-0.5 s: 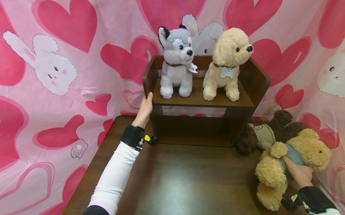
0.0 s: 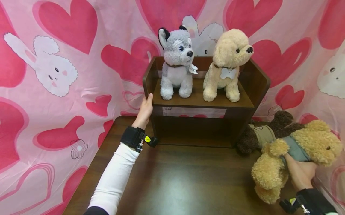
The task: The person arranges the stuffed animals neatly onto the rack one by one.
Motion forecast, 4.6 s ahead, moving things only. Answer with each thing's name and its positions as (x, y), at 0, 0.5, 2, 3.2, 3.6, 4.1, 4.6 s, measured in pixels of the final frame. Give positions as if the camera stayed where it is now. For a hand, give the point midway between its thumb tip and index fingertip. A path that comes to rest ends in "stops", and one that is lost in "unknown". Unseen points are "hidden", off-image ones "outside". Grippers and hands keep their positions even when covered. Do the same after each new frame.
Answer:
tan teddy bear in blue shirt: (290, 153) (285, 145) (253, 135) (228, 127) (222, 126) (213, 127) (205, 126)
right hand: (301, 155) (297, 144) (259, 135) (233, 129) (226, 130) (217, 131) (208, 128)

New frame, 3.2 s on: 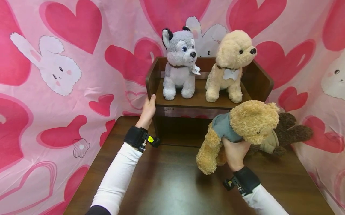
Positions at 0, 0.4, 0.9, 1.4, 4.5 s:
tan teddy bear in blue shirt: (231, 128) (224, 127) (216, 128) (208, 127) (181, 124)
right hand: (236, 130) (229, 131) (220, 132) (210, 129) (192, 124)

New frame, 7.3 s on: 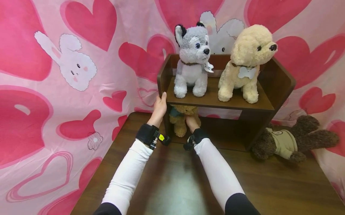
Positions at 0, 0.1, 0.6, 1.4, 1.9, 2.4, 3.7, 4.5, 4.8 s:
right hand: (184, 112) (185, 113) (190, 117) (195, 135) (199, 140) (206, 145) (223, 154) (236, 156) (241, 155)

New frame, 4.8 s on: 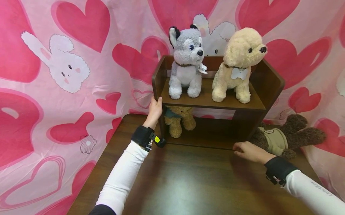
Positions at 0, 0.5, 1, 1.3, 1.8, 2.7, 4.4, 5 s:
right hand: (235, 154) (245, 151) (257, 144) (261, 139) (266, 130) (267, 129) (267, 140) (267, 144)

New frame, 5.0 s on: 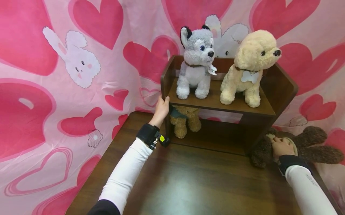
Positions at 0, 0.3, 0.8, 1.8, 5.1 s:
dark brown teddy bear in khaki shirt: (290, 146) (288, 151) (289, 157) (289, 165) hidden
right hand: (275, 151) (275, 156) (276, 159) (277, 164) unknown

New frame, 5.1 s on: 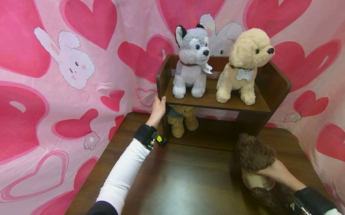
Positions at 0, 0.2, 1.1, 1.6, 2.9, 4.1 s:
dark brown teddy bear in khaki shirt: hidden hidden (247, 167) (241, 161) (231, 142) (225, 133)

